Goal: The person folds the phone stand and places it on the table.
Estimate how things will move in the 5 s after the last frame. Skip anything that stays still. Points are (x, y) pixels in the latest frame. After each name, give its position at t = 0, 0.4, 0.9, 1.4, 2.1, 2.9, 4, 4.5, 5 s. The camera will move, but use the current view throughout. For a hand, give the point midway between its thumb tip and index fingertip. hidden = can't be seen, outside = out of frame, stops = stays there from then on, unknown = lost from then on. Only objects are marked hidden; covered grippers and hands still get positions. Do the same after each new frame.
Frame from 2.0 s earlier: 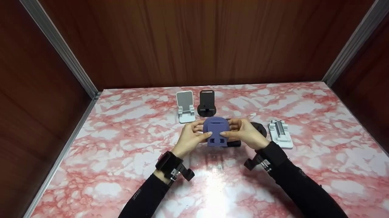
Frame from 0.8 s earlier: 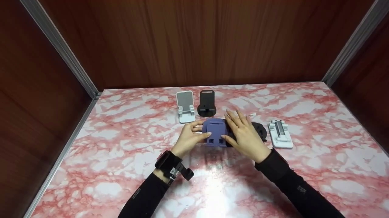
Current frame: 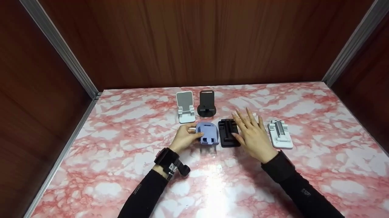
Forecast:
left hand: (205, 128) (206, 129) (203, 130) (202, 132) (198, 123) (198, 124) unknown

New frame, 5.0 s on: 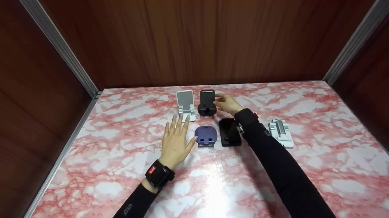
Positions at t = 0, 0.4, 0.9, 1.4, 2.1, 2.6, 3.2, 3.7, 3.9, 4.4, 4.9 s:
dark gray round-base phone stand: (207, 104) (208, 104) (210, 105) (210, 103) (199, 107) (193, 115) (189, 122) (190, 120) (191, 119) (192, 119) (194, 120)
right hand: (216, 97) (217, 100) (219, 100) (220, 98) (212, 102) (205, 110) (204, 116) (204, 114) (205, 114) (207, 113) (209, 115)

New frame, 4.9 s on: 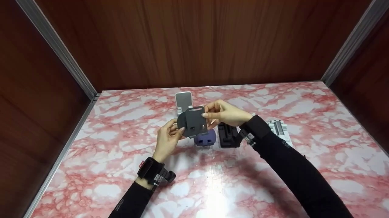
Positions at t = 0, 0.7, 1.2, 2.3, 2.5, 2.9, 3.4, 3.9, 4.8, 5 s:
dark gray round-base phone stand: (193, 122) (194, 126) (195, 128) (194, 126) (193, 124) (193, 122) (192, 125) (193, 127) (193, 130) (193, 130)
right hand: (208, 116) (207, 121) (207, 125) (206, 119) (203, 117) (202, 118) (202, 120) (203, 121) (202, 125) (202, 126)

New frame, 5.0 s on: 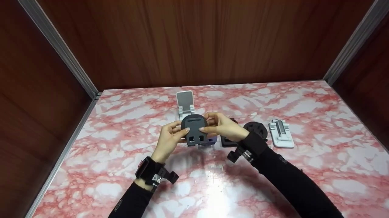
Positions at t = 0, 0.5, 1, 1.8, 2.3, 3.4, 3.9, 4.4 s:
dark gray round-base phone stand: (194, 130) (194, 129) (194, 129) (184, 128) (183, 134) (181, 136) stops
left hand: (193, 125) (192, 126) (193, 124) (182, 123) (183, 129) (178, 132) stops
right hand: (203, 125) (203, 125) (203, 119) (221, 122) unknown

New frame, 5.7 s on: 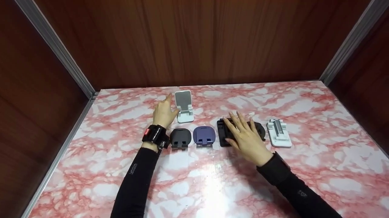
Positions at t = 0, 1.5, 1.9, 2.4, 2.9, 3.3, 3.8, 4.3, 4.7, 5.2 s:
white phone stand with gray pad: (184, 107) (184, 107) (185, 104) (196, 104) (211, 111) (218, 118) (217, 120) (214, 122) stops
left hand: (179, 99) (180, 93) (181, 91) (191, 88) (207, 93) (214, 99) (214, 100) (216, 105) (216, 106) (218, 107)

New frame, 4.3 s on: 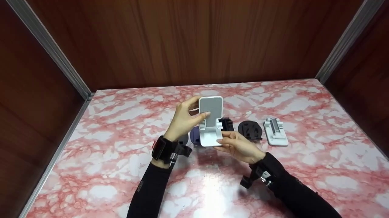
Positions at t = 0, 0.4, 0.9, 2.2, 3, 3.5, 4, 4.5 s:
white phone stand with gray pad: (211, 122) (210, 122) (211, 123) (218, 121) stops
left hand: (212, 105) (212, 106) (214, 107) (219, 116) (210, 109) (211, 118) stops
right hand: (216, 137) (216, 138) (216, 136) (229, 119) (229, 121) stops

